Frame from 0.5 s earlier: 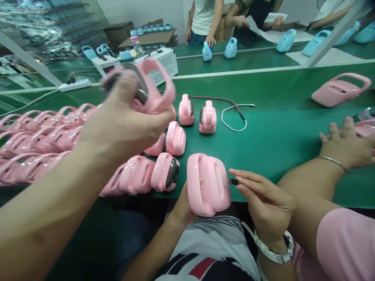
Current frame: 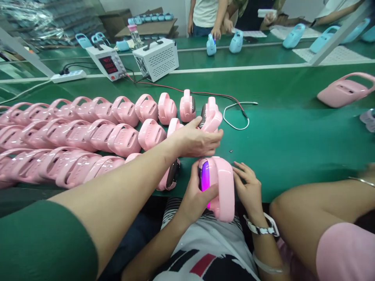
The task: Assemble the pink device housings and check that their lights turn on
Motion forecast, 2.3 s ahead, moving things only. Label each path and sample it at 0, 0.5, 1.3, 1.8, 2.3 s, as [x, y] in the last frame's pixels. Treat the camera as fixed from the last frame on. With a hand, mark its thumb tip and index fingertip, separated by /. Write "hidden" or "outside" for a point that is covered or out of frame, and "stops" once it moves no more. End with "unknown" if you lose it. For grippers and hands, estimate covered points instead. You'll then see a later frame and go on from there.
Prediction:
pink speaker housing with handle: [218, 187] hidden hidden [280, 94] [280, 94]
pink speaker housing with handle: [211, 119] [211, 119] [211, 119] [202, 139] [197, 189]
right hand: [233, 171]/[228, 170] [236, 211]/[242, 216] unknown

